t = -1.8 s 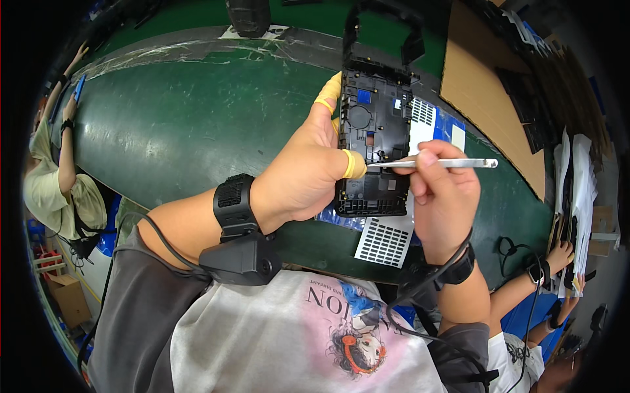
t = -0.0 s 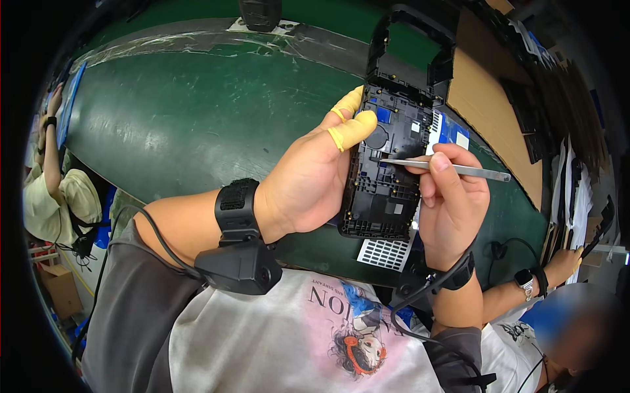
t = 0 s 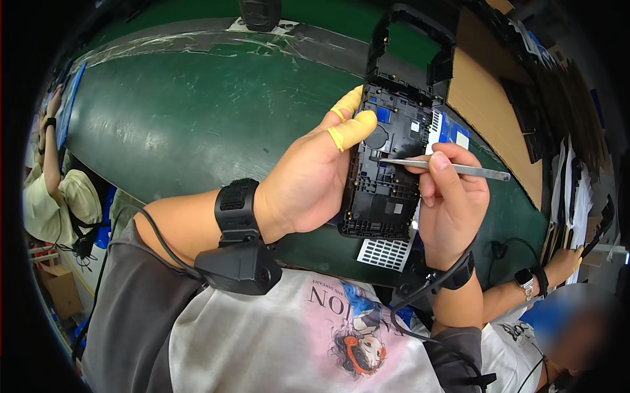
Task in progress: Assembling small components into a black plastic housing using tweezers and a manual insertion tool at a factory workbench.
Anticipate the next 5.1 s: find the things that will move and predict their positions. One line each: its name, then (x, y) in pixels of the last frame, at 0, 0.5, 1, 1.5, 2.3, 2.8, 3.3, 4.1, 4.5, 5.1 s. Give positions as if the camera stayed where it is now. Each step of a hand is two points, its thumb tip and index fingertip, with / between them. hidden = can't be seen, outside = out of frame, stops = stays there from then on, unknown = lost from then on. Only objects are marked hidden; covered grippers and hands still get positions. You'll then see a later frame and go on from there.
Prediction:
metal tweezers: (446, 168) (445, 167) (451, 163) (496, 147) (509, 168) (479, 141) (470, 139) (460, 179) (445, 177) (445, 175)
black plastic housing: (392, 138) (391, 138) (388, 138) (375, 23) hidden hidden outside outside outside hidden
black plastic housing: hidden hidden hidden hidden (484, 115) (386, 54) (347, 105) (390, 121) stops
left hand: (374, 110)/(392, 95) (373, 106)/(396, 92) (377, 125)/(391, 99) outside (493, 112)/(476, 105) (407, 24)/(397, 41) (329, 77)/(344, 83) (369, 93)/(377, 76) (363, 92)/(378, 76) (390, 154)/(379, 85)
right hand: (439, 157)/(435, 143) (436, 156)/(432, 145) (449, 154)/(439, 141) (498, 137)/(494, 135) (509, 167)/(505, 159) (470, 129)/(466, 128) (457, 127)/(454, 126) (451, 173)/(448, 160) (436, 169)/(433, 154) (432, 166)/(429, 154)

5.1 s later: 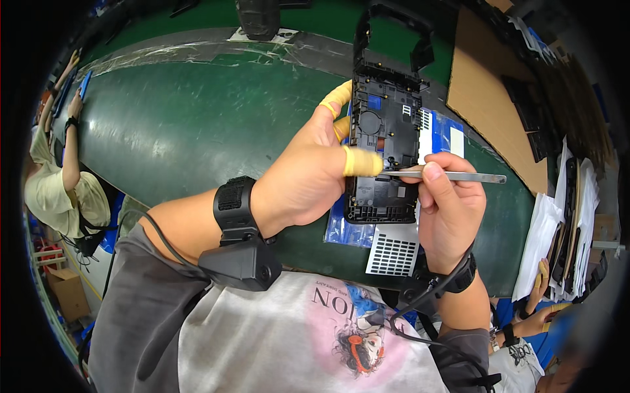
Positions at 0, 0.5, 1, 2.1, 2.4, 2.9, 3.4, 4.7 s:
metal tweezers: (444, 176) (468, 128) (468, 131) (442, 165) (444, 165) (441, 162) (506, 150) (471, 136)
black plastic housing: (387, 126) (353, 99) (352, 106) (391, 138) (392, 138) (387, 138) (391, 25) (391, 25)
black plastic housing: hidden hidden hidden (510, 123) (510, 123) (510, 123) (510, 123) (360, 100)
left hand: (385, 156)/(375, 89) (345, 95)/(340, 55) (319, 78)/(339, 65) (366, 116)/(379, 97) (366, 119)/(380, 96) (373, 154)/(371, 100) outside (333, 70)/(347, 76)
right hand: (430, 167)/(428, 155) (456, 118)/(453, 113) (454, 122)/(453, 117) (436, 157)/(433, 143) (434, 156)/(431, 142) (433, 151)/(429, 141) (509, 140)/(503, 136) (457, 126)/(455, 123)

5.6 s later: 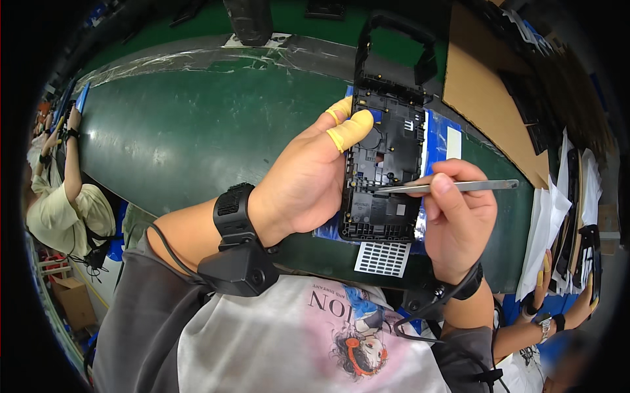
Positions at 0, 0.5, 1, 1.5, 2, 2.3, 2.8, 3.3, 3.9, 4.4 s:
metal tweezers: (447, 187) (440, 183) (439, 183) (438, 183) (452, 169) (462, 128) (458, 130) (445, 163) (439, 164) (437, 167)
black plastic housing: (388, 140) (385, 141) (382, 142) (383, 140) (377, 137) (360, 117) (355, 119) (379, 139) stops
right hand: (442, 178)/(439, 161) (433, 175)/(428, 158) (430, 175)/(426, 158) (430, 175)/(425, 158) (456, 155)/(449, 141) (451, 119)/(448, 115) (445, 121)/(443, 115) (436, 153)/(432, 138) (432, 154)/(426, 141) (427, 156)/(423, 144)

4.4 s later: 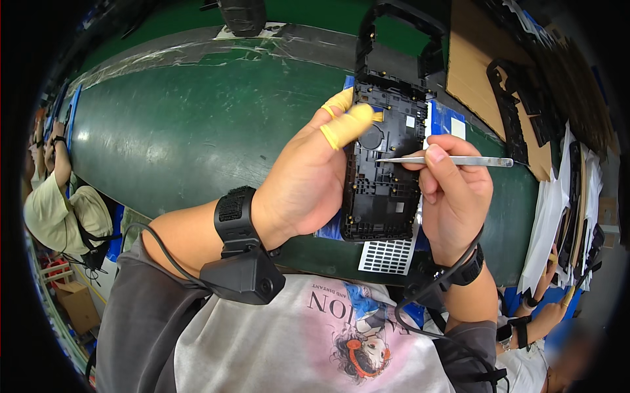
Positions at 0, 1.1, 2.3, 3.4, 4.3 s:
metal tweezers: (445, 160) (534, 188) (471, 118) (444, 173) (487, 105)
black plastic housing: (388, 135) (455, 10) hidden hidden hidden
black plastic housing: (510, 112) (502, 104) (353, 102) (378, 117) (367, 107)
left hand: (375, 113)/(386, 94) (506, 105)/(491, 93) (320, 65)/(344, 68) (345, 78)/(378, 76) (363, 148)/(353, 67)
right hand: (435, 148)/(430, 136) (552, 178)/(546, 171) (458, 109)/(457, 101) (435, 165)/(432, 145) (477, 95)/(474, 89)

